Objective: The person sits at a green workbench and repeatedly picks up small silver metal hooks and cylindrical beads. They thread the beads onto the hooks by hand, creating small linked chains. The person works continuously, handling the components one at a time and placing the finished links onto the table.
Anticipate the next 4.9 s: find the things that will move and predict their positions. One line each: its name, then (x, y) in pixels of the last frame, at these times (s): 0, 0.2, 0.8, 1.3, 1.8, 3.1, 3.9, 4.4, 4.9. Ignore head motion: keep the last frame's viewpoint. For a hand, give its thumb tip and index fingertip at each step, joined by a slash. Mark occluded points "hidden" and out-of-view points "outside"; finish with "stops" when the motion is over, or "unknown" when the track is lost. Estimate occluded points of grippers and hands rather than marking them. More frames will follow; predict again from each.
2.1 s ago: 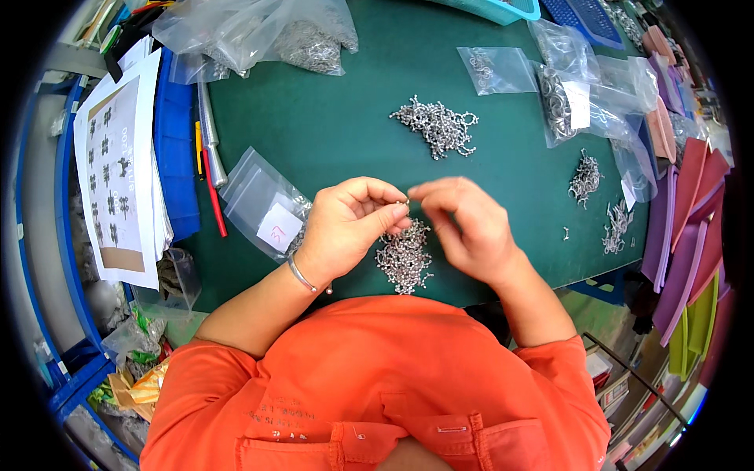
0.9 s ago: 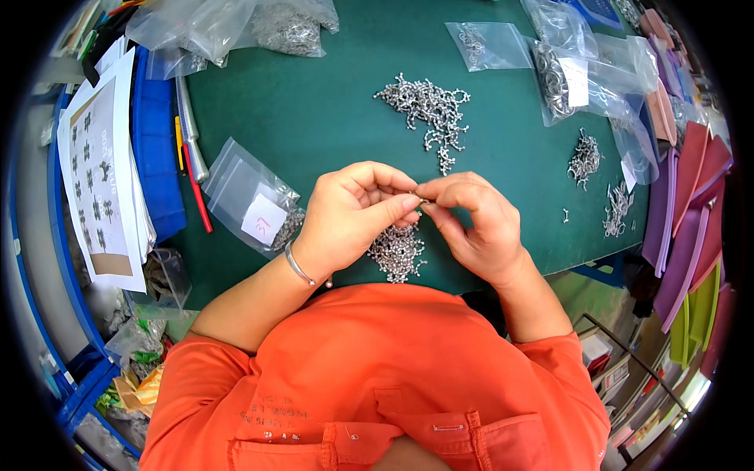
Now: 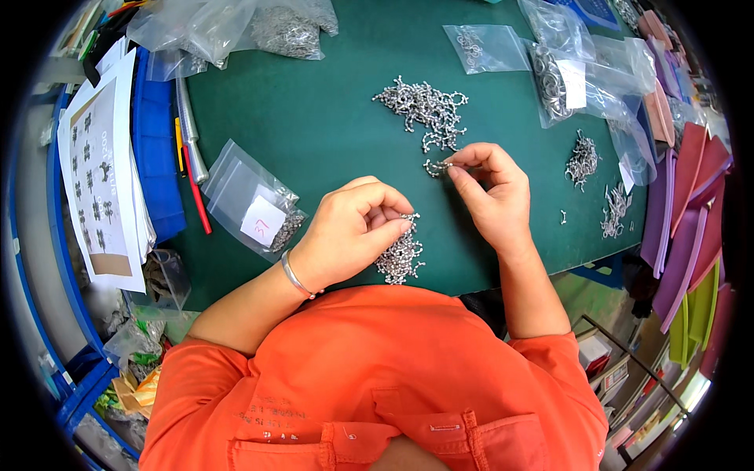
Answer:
small curved silver link: (443, 165) (445, 160) (416, 197) hidden hidden hidden hidden hidden hidden
small curved silver link: hidden hidden hidden (445, 168) (431, 176) hidden hidden hidden hidden
small curved silver link: hidden hidden hidden hidden hidden hidden (427, 179) (411, 200) hidden
left hand: (404, 223)/(404, 212) (408, 219)/(407, 206) (408, 198)/(410, 199) (392, 222)/(384, 226) (405, 204)/(402, 200) (395, 211)/(397, 202) (404, 205)/(404, 192) (401, 198)/(396, 183) (401, 208)/(403, 193)
right hand: (452, 169)/(453, 160) (453, 165)/(456, 156) (445, 181)/(443, 171) (451, 170)/(454, 165) (435, 186)/(440, 177) (452, 165)/(456, 151) (433, 184)/(448, 186) (450, 164)/(455, 159) (426, 206)/(432, 199)

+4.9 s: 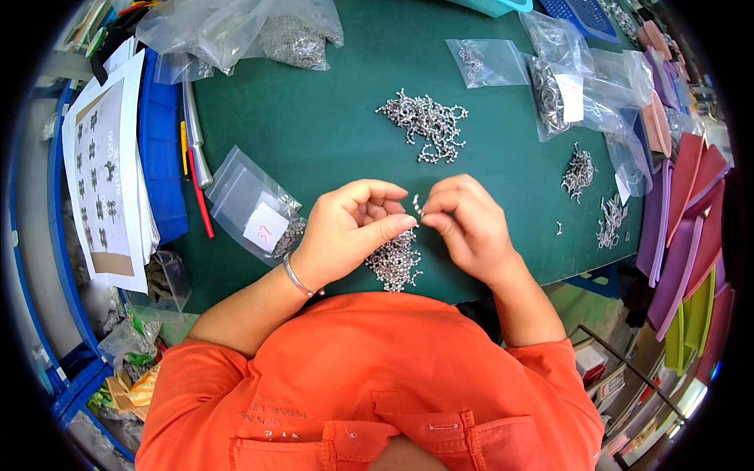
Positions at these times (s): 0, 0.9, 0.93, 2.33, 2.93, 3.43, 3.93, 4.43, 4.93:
small curved silver link: hidden hidden hidden hidden (424, 181) (392, 200) hidden hidden hidden
small curved silver link: hidden hidden hidden hidden hidden (433, 180) (433, 180) (426, 194) (400, 188)
left hand: (401, 218)/(403, 204) (392, 207)/(395, 196) (392, 207)/(394, 196) (399, 207)/(403, 197) (389, 225)/(394, 215) (390, 205)/(390, 178) (391, 224)/(395, 218) (394, 214)/(399, 203) (382, 197)/(389, 180)
right hand: (425, 217)/(432, 210) (410, 216)/(412, 210) (411, 215)/(414, 209) (426, 211)/(432, 203) (434, 185)/(440, 183) (445, 175)/(445, 164) (436, 191)/(444, 183) (433, 199)/(437, 192) (445, 188)/(442, 182)

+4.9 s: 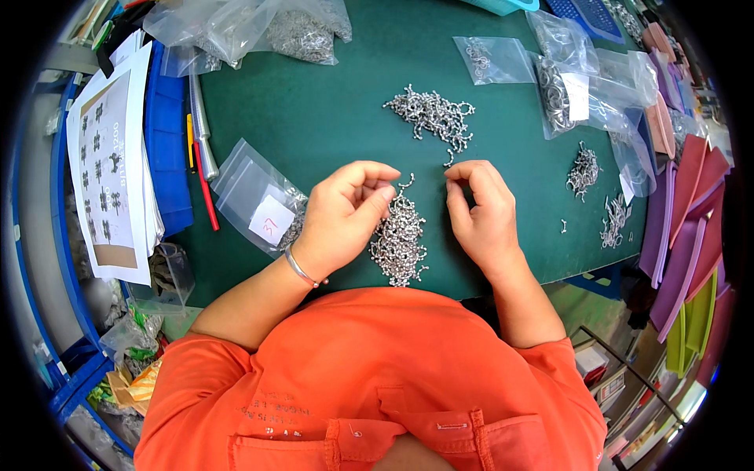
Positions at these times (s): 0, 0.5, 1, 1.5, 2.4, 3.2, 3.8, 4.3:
small curved silver link: hidden hidden hidden hidden hidden hidden (449, 176) (425, 206)
left hand: (388, 191)/(396, 175) (398, 201)/(400, 183) (399, 203)/(399, 196) (396, 204)/(397, 185) (404, 214)/(404, 203) (394, 205)/(394, 205) (402, 207)/(403, 203) (415, 203)/(420, 198)
right hand: (451, 184)/(448, 177) (421, 194)/(421, 191) (421, 211)/(423, 203) (454, 170)/(449, 160) (459, 176)/(453, 161) (440, 169)/(440, 158) (458, 175)/(457, 165) (435, 211)/(437, 211)

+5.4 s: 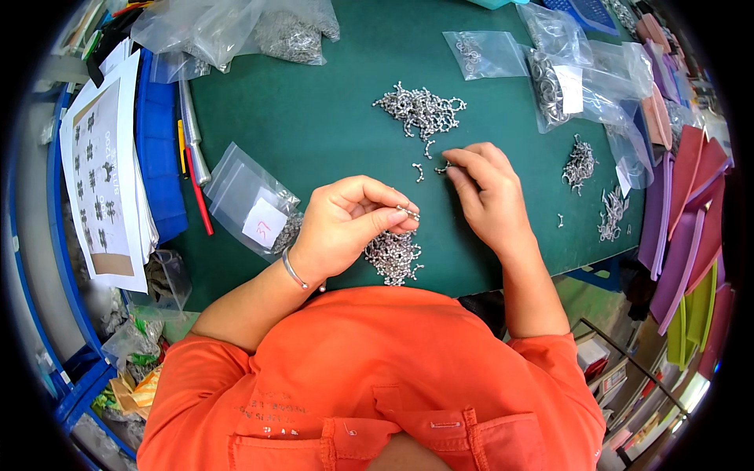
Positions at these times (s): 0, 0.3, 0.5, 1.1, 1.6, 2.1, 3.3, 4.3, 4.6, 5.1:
small curved silver link: (442, 170) (442, 170) (438, 167) (409, 201) hidden hidden hidden hidden hidden hidden
small curved silver link: (419, 172) (419, 172) (419, 172) (419, 172) (421, 182) (405, 201) hidden hidden hidden hidden
small curved silver link: hidden hidden hidden hidden hidden hidden hidden (437, 174) (439, 175) (418, 174)
left hand: (399, 212)/(403, 205) (382, 220)/(392, 211) (384, 212)/(392, 199) (397, 206)/(396, 193) (394, 218)/(391, 204) (391, 202)/(385, 188) (386, 197)/(391, 191) (387, 220)/(396, 203) (415, 195)/(417, 178) (410, 171)/(413, 168)
right hand: (452, 172)/(451, 161) (454, 172)/(453, 159) (449, 170)/(450, 163) (430, 178)/(434, 164) (427, 192)/(430, 169) (439, 155)/(443, 148) (459, 169)/(437, 153) (449, 179)/(453, 171) stops

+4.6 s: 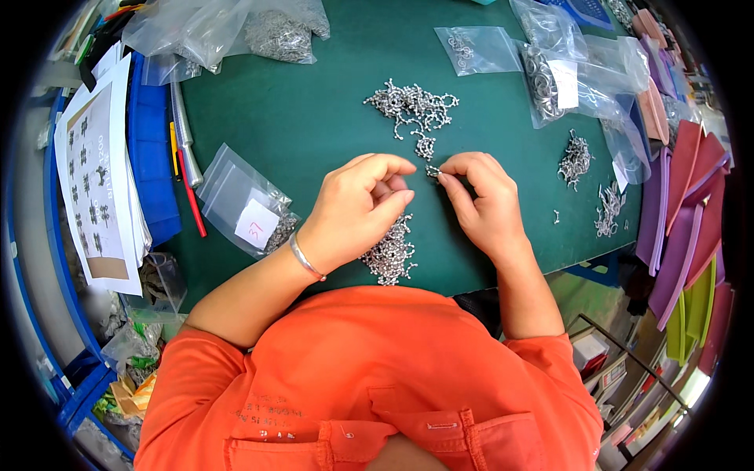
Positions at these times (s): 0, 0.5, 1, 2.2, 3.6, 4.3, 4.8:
small curved silver link: (432, 172) (411, 172) (417, 192) (419, 195) hidden hidden hidden
left hand: (408, 193)/(410, 176) (402, 169)/(405, 165) (404, 198)/(399, 165) (396, 203)/(401, 177) (377, 190)/(370, 161) (414, 169)/(426, 158) (411, 187)/(411, 171)
right hand: (443, 176)/(448, 171) (443, 174)/(444, 167) (423, 195)/(433, 182) (429, 198)/(428, 188) (435, 95)/(433, 92) (449, 177)/(443, 165) (427, 183)/(430, 179)

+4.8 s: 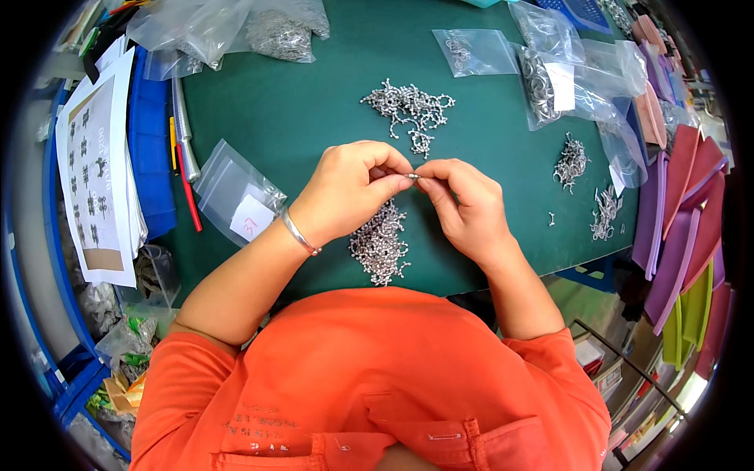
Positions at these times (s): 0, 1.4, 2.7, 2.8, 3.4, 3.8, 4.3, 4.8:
small curved silver link: (412, 177) (407, 212) hidden hidden hidden hidden hidden hidden
small curved silver link: hidden hidden hidden hidden hidden (435, 183) (428, 191) (409, 208)
left hand: (406, 186)/(406, 170) (397, 218)/(394, 198) (405, 194)/(406, 175) (405, 194)/(406, 177) (413, 202)/(413, 195) (407, 201)/(406, 192) (382, 217)/(387, 204) (398, 210)/(398, 193)
right hand: (422, 183)/(424, 178) (422, 206)/(425, 189) (457, 176)/(455, 169) (453, 177)/(451, 170) (432, 202)/(435, 204) (455, 182)/(457, 167) (435, 199)/(441, 192) (432, 200)/(430, 191)

